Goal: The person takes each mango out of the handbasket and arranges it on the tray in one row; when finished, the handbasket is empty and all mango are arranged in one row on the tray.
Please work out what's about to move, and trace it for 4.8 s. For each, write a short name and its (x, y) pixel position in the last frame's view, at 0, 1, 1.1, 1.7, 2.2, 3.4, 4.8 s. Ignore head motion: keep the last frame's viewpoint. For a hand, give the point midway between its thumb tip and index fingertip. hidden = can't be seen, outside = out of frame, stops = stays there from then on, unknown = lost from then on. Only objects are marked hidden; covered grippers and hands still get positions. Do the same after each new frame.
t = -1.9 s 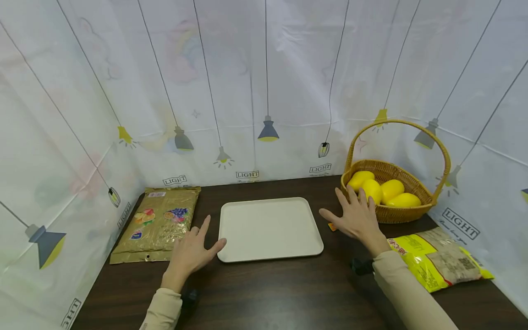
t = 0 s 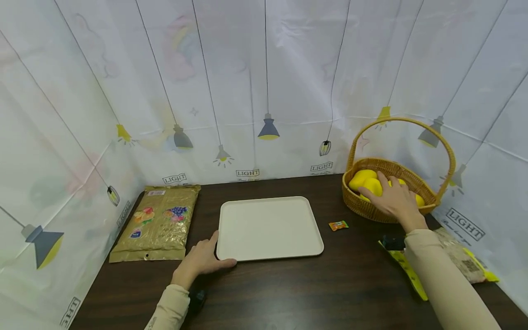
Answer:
yellow mango: (372, 189) (371, 188) (371, 188) (369, 185) (369, 185) (373, 170) (293, 211)
right hand: (375, 179) (376, 179) (375, 179) (371, 181) (370, 180) (374, 163) (295, 207)

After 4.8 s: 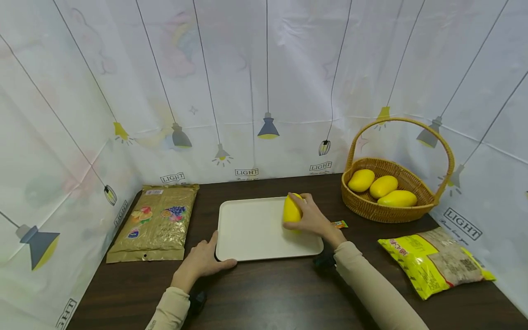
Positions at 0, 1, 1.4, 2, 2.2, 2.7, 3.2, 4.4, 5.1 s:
yellow mango: (293, 211) (265, 218) (248, 217) (229, 217) stops
right hand: (295, 207) (270, 212) (255, 212) (236, 211) (234, 211) (235, 209) (248, 205) (330, 180) (379, 181)

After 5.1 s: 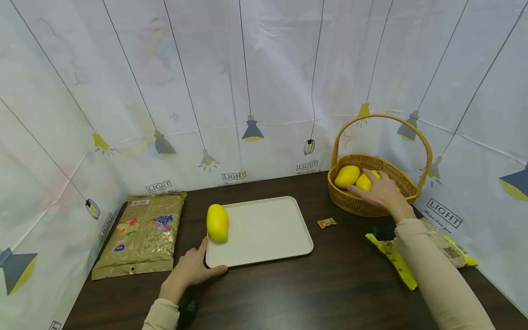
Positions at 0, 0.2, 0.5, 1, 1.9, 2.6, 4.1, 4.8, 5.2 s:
yellow mango: hidden hidden hidden hidden (380, 191) (374, 186) (368, 176) (357, 175) (344, 174)
right hand: (363, 177) (368, 176) (370, 175) (371, 177) (373, 180) (376, 183) (370, 173) (358, 170) (347, 169)

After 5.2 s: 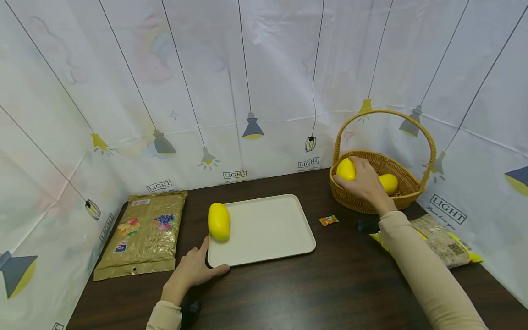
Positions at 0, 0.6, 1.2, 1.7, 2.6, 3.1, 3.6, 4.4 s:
yellow mango: (346, 171) (323, 178) (296, 196) (280, 211) (262, 214) (246, 217) (238, 219) (239, 219)
right hand: (349, 167) (327, 176) (301, 193) (284, 205) (268, 211) (253, 216) (246, 217) (246, 215)

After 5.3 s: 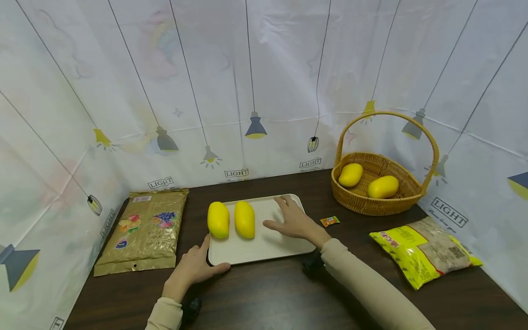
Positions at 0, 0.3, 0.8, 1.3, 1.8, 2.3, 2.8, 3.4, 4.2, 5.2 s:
yellow mango: (383, 187) (383, 187) (383, 187) (383, 187) (383, 187) (383, 187) (383, 187) (378, 186) (377, 183) (351, 174)
right hand: (278, 208) (295, 202) (331, 189) (362, 181) (376, 179) (380, 178) (380, 178) (376, 182) (378, 178) (353, 173)

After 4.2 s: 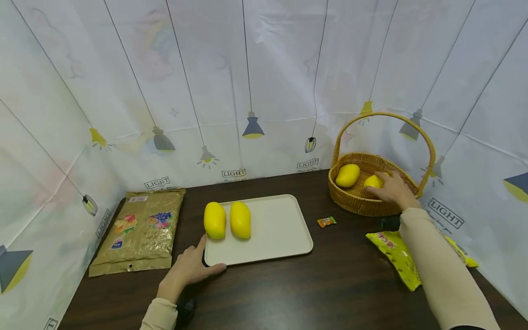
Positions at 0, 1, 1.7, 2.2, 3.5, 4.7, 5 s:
yellow mango: (374, 184) (347, 175) (298, 200) (276, 215) (258, 218) stops
right hand: (375, 179) (350, 174) (300, 202) (280, 217) (263, 218) (317, 181) (334, 177)

